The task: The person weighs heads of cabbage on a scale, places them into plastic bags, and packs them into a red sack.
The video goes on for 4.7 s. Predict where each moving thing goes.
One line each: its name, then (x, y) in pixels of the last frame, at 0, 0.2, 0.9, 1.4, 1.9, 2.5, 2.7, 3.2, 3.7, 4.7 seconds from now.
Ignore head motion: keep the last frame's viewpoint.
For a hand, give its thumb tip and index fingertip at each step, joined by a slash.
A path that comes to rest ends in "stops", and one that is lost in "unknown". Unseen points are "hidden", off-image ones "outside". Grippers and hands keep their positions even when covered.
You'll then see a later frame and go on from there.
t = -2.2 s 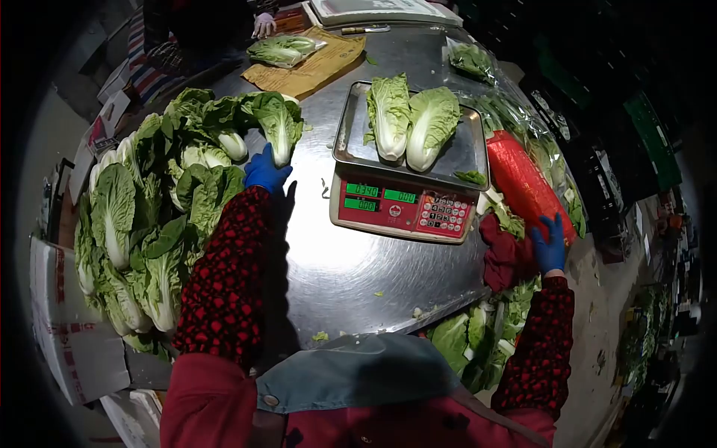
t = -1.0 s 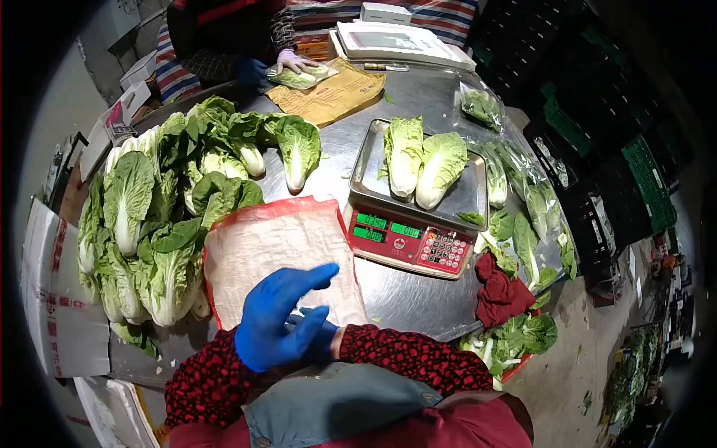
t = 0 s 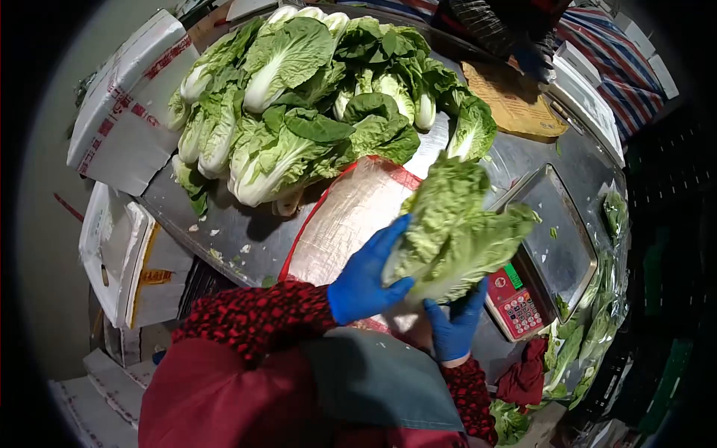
red woven sack: (350, 218) (350, 218) (425, 212) (428, 210) (448, 217) (419, 298) (456, 269) (383, 300) (368, 309) (243, 256)
pair of cabbage heads: (454, 235) (388, 261) (391, 263) (390, 256) (387, 256) (367, 309) (382, 296) hidden hidden hidden
left hand: (408, 281)/(404, 217) (359, 293)/(348, 249) (340, 232)/(334, 225) (351, 218)/(347, 212) (355, 213)/(350, 210) (377, 279)/(375, 276) (378, 262)/(375, 256) (372, 281)/(376, 282) (348, 356)/(353, 332) (114, 245)/(112, 242)
right hand: (425, 304)/(482, 269) (374, 310)/(415, 280) (417, 317)/(418, 309) (417, 320)/(418, 308) (416, 308)/(414, 301) (401, 321)/(400, 325) (393, 340)/(389, 337) (391, 302)/(399, 305) (366, 334)/(375, 331) (146, 287)/(150, 255)

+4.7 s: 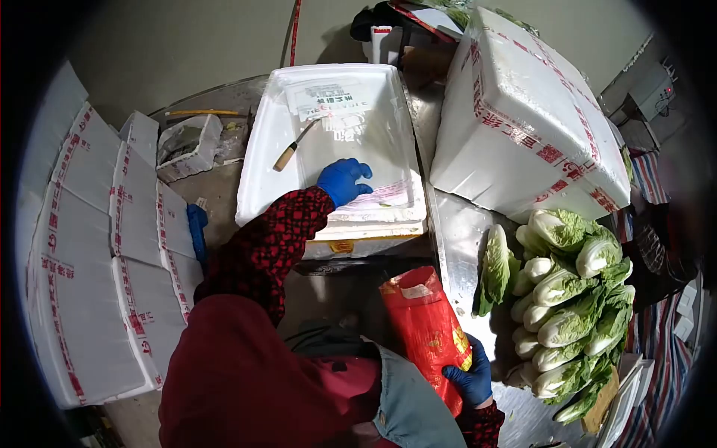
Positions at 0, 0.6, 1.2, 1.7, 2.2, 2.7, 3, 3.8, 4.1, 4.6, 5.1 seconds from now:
red woven sack: (427, 333) (451, 278) (436, 271) (420, 250) (406, 255) (420, 240) (396, 254) (412, 262) (445, 255) (398, 242) (407, 252)
left hand: (369, 188)/(366, 178) (365, 179)/(362, 177) (357, 179)/(355, 179) (355, 176)/(354, 177) (362, 172)/(359, 170) (364, 197)/(363, 193) (357, 195)/(354, 195) (349, 195)/(349, 194) (354, 192)/(349, 190) (350, 177)/(348, 179) (370, 185)/(367, 185)
right hand: (441, 371)/(459, 336) (462, 318)/(483, 281) (450, 301)/(468, 267) (434, 269)/(449, 240) (414, 270)/(439, 241) (441, 256)/(440, 232) (407, 252)/(416, 241) (422, 265)/(431, 251) (454, 278)/(452, 251) (414, 252)/(422, 229) (413, 273)/(438, 241)

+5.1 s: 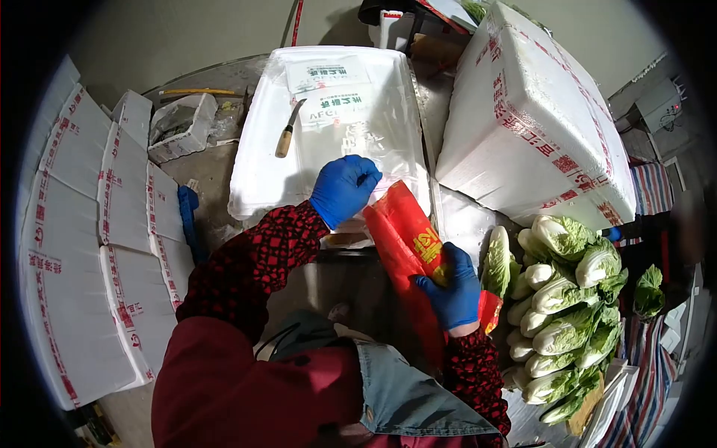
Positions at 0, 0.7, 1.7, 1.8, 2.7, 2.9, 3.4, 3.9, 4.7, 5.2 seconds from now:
red woven sack: (412, 255) (416, 248) (507, 242) (546, 287) outside outside outside outside outside outside
pair of cabbage heads: hidden hidden hidden hidden hidden hidden outside outside (502, 446) (502, 446)
clear printed plastic bag: (353, 140) (352, 142) (476, 135) (560, 189) outside outside outside outside outside outside
left hand: (376, 181)/(374, 180) (393, 204)/(394, 199) (458, 322)/(471, 279) (497, 372)/(515, 328) outside outside outside outside (439, 443)/(430, 444) outside
right hand: (418, 278)/(446, 246) (414, 262)/(464, 222) (486, 320)/(560, 307) (524, 359)/(581, 358) outside outside unknown

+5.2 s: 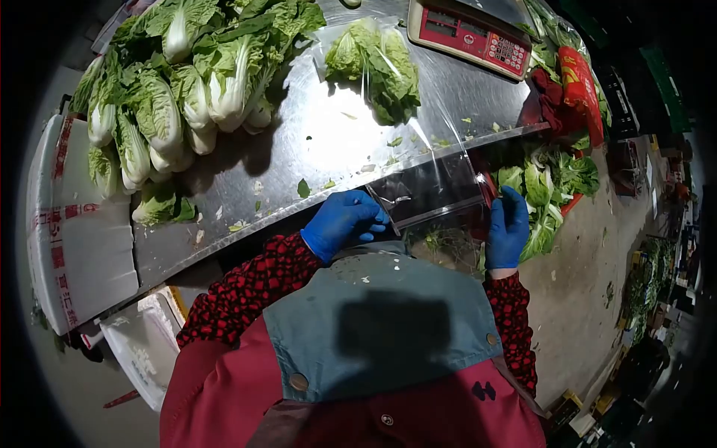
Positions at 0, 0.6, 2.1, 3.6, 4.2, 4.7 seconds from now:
pair of cabbage heads: (375, 67) (375, 67) (375, 67) (379, 81) (558, 37) hidden
clear printed plastic bag: (403, 129) (397, 128) (364, 114) (365, 98) (553, 39) hidden
left hand: (377, 207)/(378, 214) (372, 208)/(371, 218) (331, 151)/(339, 133) (308, 74)/(329, 77) (413, 27)/(433, 52) (427, 49)/(423, 54)
right hand: (496, 201)/(502, 189) (393, 253)/(383, 237) (422, 147)/(413, 137) (375, 92)/(410, 67) (580, 39)/(559, 30) (601, 61)/(608, 58)

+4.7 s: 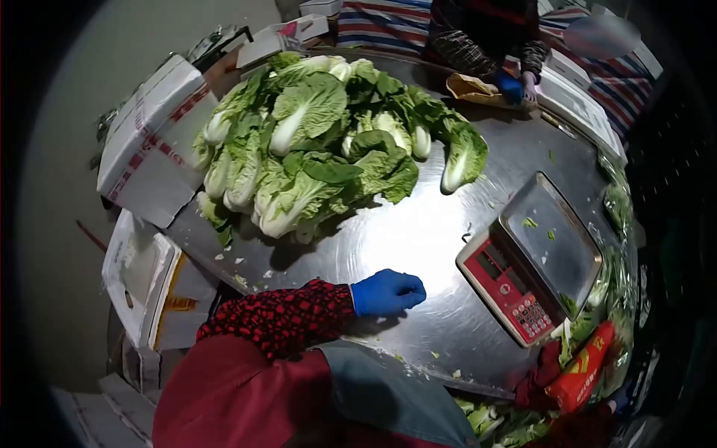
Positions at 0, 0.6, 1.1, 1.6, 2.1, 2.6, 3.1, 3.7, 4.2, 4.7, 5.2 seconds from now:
red woven sack: (583, 367) (583, 367) (583, 367) (583, 367) (583, 367) (583, 367) (583, 367) (583, 367) (583, 367) (583, 367) (584, 389)
large leafy cabbage head: (297, 196) (319, 201) (522, 213) (565, 238) (576, 241) (583, 246) (594, 265) (586, 257) (585, 258) (577, 256) (577, 256)
slender cabbage head: hidden hidden (378, 194) (378, 194) (472, 170) (554, 213) (577, 214) (572, 218) (555, 221) stops
left hand: (420, 298)/(420, 297) (275, 220)/(280, 203) (386, 282)/(391, 231) (367, 265)/(365, 216) (456, 204)/(451, 169) (545, 245)/(534, 196) (555, 259)/(570, 237) (555, 278)/(573, 262) (551, 273)/(576, 254) (407, 305)/(449, 259) (322, 324)/(353, 269)
right hand: (622, 361)/(635, 358) (373, 295)/(388, 260) (516, 272)/(531, 256) (556, 272)/(585, 268) (565, 412)/(581, 432) (550, 278)/(563, 270) (578, 282)/(582, 293) (567, 284)/(584, 282) (613, 394)/(620, 382) (553, 425)/(538, 416) (599, 428)/(599, 419)

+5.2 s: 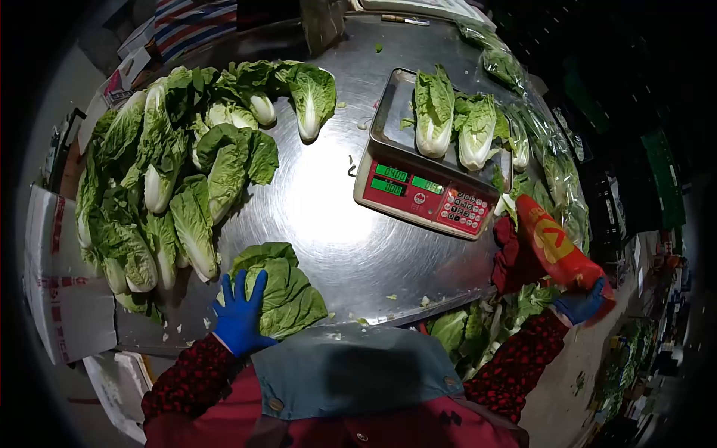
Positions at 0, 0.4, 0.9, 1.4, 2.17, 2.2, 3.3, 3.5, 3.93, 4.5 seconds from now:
red woven sack: (560, 249) (512, 103) (328, 239) (326, 231) (326, 231) (326, 231) (326, 231) (321, 237) (325, 236) (358, 299)
large leafy cabbage head: (477, 132) (477, 132) (477, 132) (477, 132) (453, 139) (442, 154) (369, 255) (369, 255) (349, 261) hidden
slender cabbage head: (434, 112) (434, 112) (434, 112) (434, 112) (390, 123) (381, 136) (318, 253) (318, 253) (308, 253) hidden
dark green cabbage head: (278, 289) (255, 272) (133, 141) (147, 158) stops
small pale cabbage head: hidden hidden hidden (268, 221) (268, 221) (268, 221) (188, 131) (206, 153) stops
left hand: (272, 340)/(260, 274) (248, 303)/(224, 250) (135, 165)/(102, 128) (166, 153)/(134, 113) (403, 197)/(364, 134) (390, 218)/(351, 154) (187, 182)/(162, 154) (211, 214)/(189, 187) (246, 241)/(244, 241) (322, 308)/(326, 302)
right hand: (599, 278)/(594, 269) (442, 199)/(456, 154) (325, 321)/(327, 313) (481, 163)/(506, 156) (415, 207)/(454, 176) (403, 228)/(444, 196) (411, 279)/(401, 269) (411, 276)/(408, 268) (368, 278)/(369, 276) (338, 288)/(341, 284)

